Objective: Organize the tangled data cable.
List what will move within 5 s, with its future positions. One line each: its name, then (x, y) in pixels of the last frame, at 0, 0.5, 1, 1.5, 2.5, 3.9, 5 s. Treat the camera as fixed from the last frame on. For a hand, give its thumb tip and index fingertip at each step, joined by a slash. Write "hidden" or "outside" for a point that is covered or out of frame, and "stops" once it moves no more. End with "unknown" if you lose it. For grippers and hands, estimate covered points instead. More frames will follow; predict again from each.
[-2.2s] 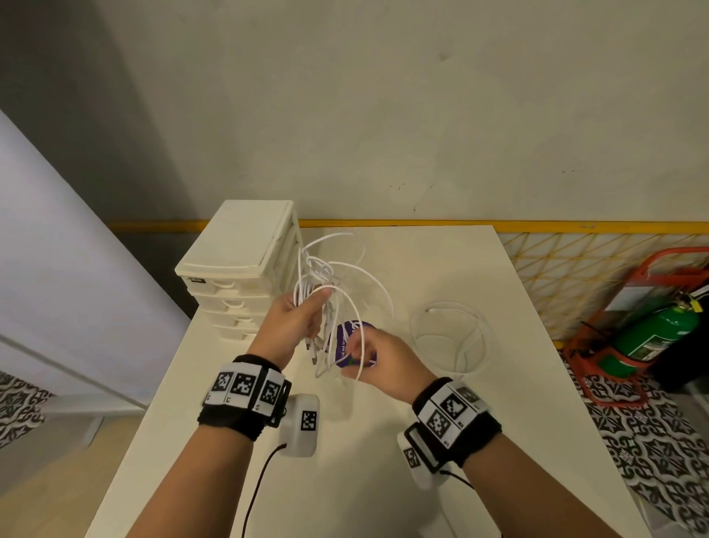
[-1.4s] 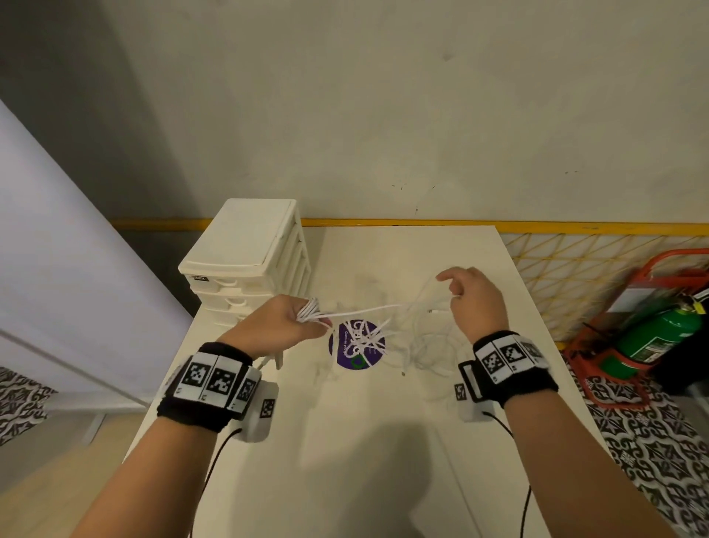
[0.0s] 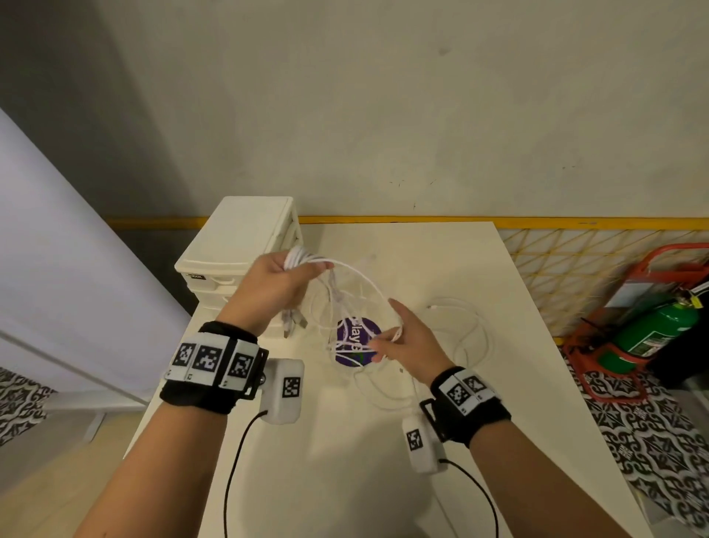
tangled white data cables: (341, 302) (305, 292) (355, 326) (348, 308) (280, 277) (300, 290) (301, 300)
left hand: (323, 264)/(324, 280) (230, 273)/(234, 279) (373, 336)/(350, 322) (343, 295)/(343, 306) (246, 248)/(245, 265) (282, 271)/(275, 294) (269, 278)/(270, 289)
right hand: (371, 345)/(391, 297) (440, 280)/(431, 276) (379, 289)/(365, 284) (418, 311)/(418, 305) (453, 253)/(442, 239) (365, 311)/(384, 269) (390, 314)/(354, 302)

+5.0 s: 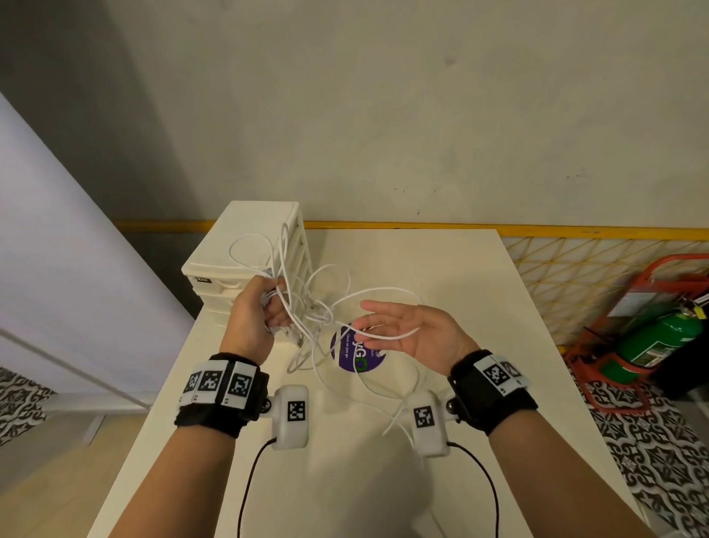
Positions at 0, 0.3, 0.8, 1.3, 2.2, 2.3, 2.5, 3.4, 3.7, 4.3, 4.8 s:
tangled white data cables: (308, 305) (312, 301) (311, 295) (315, 302) (310, 312) (315, 312) (318, 313) (297, 317) (308, 310) (263, 306) (316, 308)
left hand: (276, 283)/(277, 294) (284, 284)/(284, 297) (272, 275)/(275, 292) (298, 275)/(301, 286) (278, 281)/(284, 293) (291, 282)/(298, 294) (296, 281)/(303, 293) (259, 277)/(263, 289) (285, 279)/(293, 290) (215, 287)/(213, 299) (298, 282)/(301, 293)
right hand: (396, 321)/(360, 307) (369, 333)/(366, 304) (376, 328)/(369, 312) (436, 305)/(430, 285) (424, 313)/(413, 297) (371, 346)/(361, 327) (365, 377)/(346, 362) (455, 326)/(457, 299) (344, 379)/(335, 369) (491, 340)/(479, 354) (365, 363)/(343, 329)

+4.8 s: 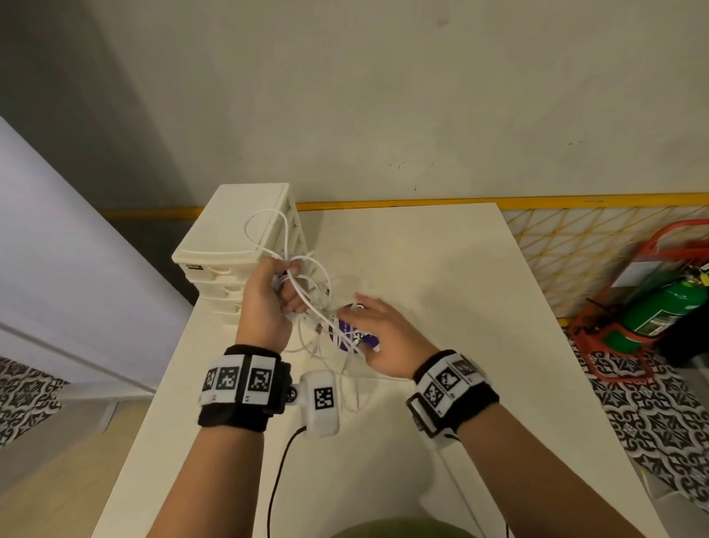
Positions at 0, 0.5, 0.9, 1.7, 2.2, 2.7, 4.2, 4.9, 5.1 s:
tangled white data cables: (307, 291) (272, 287) (259, 289) (343, 317) (351, 307) (368, 305) (362, 308) (358, 283) (357, 271)
left hand: (285, 264)/(288, 276) (226, 264)/(224, 278) (213, 263)/(216, 277) (317, 260)/(315, 276) (340, 254)/(324, 268) (316, 310)/(305, 303) (367, 275)/(350, 297) (312, 223)/(311, 246) (370, 249)/(344, 277)
right hand: (361, 343)/(338, 310) (455, 325)/(455, 326) (500, 343)/(499, 332) (449, 312)/(471, 304) (360, 298)/(366, 257) (456, 233)/(451, 230) (384, 290)/(393, 275) (388, 270)/(411, 244) (368, 272)/(391, 261)

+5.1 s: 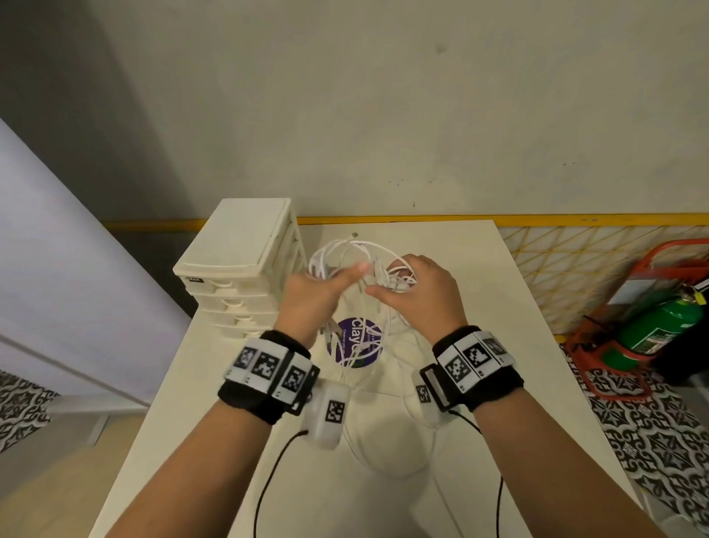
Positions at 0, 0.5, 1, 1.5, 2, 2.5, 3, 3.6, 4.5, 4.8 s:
tangled white data cables: (357, 286) (354, 285) (329, 257) (310, 234) (231, 206) (289, 251) (284, 260) (324, 268) (281, 270) (308, 272)
left hand: (370, 265)/(344, 292) (354, 270)/(337, 289) (330, 245)/(330, 259) (302, 220)/(308, 237) (215, 200)/(216, 211) (282, 238)/(282, 252) (276, 246)/(273, 261) (316, 252)/(306, 271) (252, 250)/(241, 272) (292, 252)/(287, 272)
right hand: (368, 287)/(390, 277) (374, 290)/(376, 256) (396, 287)/(397, 273) (389, 299)/(383, 306) (496, 246)/(493, 237) (381, 297)/(376, 287) (380, 299)/(391, 256) (357, 322)/(354, 290) (469, 326)/(461, 329) (434, 295)/(423, 280)

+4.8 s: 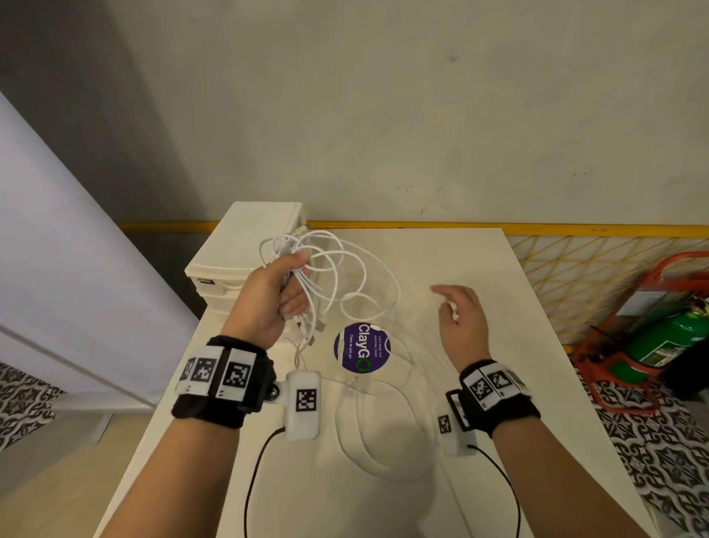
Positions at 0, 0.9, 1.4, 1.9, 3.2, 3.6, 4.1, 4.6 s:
tangled white data cables: (321, 277) (326, 315) (287, 296) (328, 299) (285, 301) (335, 313) (270, 296) (306, 306)
left hand: (305, 257)/(301, 276) (307, 295)/(309, 314) (259, 277)/(261, 294) (334, 274)/(334, 301) (266, 274)/(272, 300) (328, 283)/(326, 312) (241, 268)/(245, 298) (284, 269)/(284, 301)
right hand: (444, 302)/(433, 287) (398, 320)/(404, 322) (471, 312)/(467, 317) (355, 297)/(360, 292) (497, 358)/(499, 359) (387, 316)/(384, 303) (519, 364)/(520, 364) (398, 315)/(394, 317)

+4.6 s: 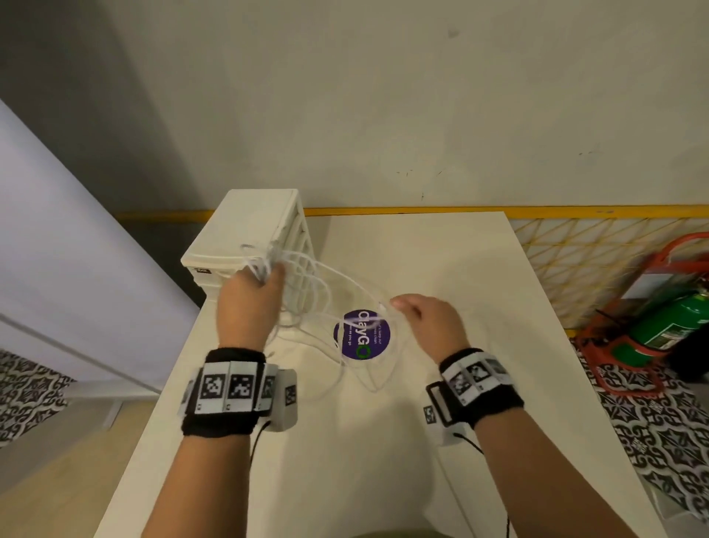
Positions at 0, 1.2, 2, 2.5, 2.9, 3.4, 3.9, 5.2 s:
tangled white data cables: (301, 294) (290, 274) (251, 275) (267, 282) (311, 300) (324, 304) (265, 299) (321, 299)
left hand: (277, 257)/(278, 289) (273, 245)/(277, 274) (218, 247)/(225, 278) (237, 256)/(244, 284) (296, 269)/(299, 296) (315, 277)/(316, 304) (236, 275)/(239, 299) (307, 268)/(308, 299)
right hand: (395, 301)/(392, 303) (349, 326)/(346, 321) (439, 335)/(456, 325) (382, 267)/(374, 263) (428, 271)/(408, 249) (340, 325)/(353, 294) (487, 313)/(481, 314) (353, 321)/(354, 289)

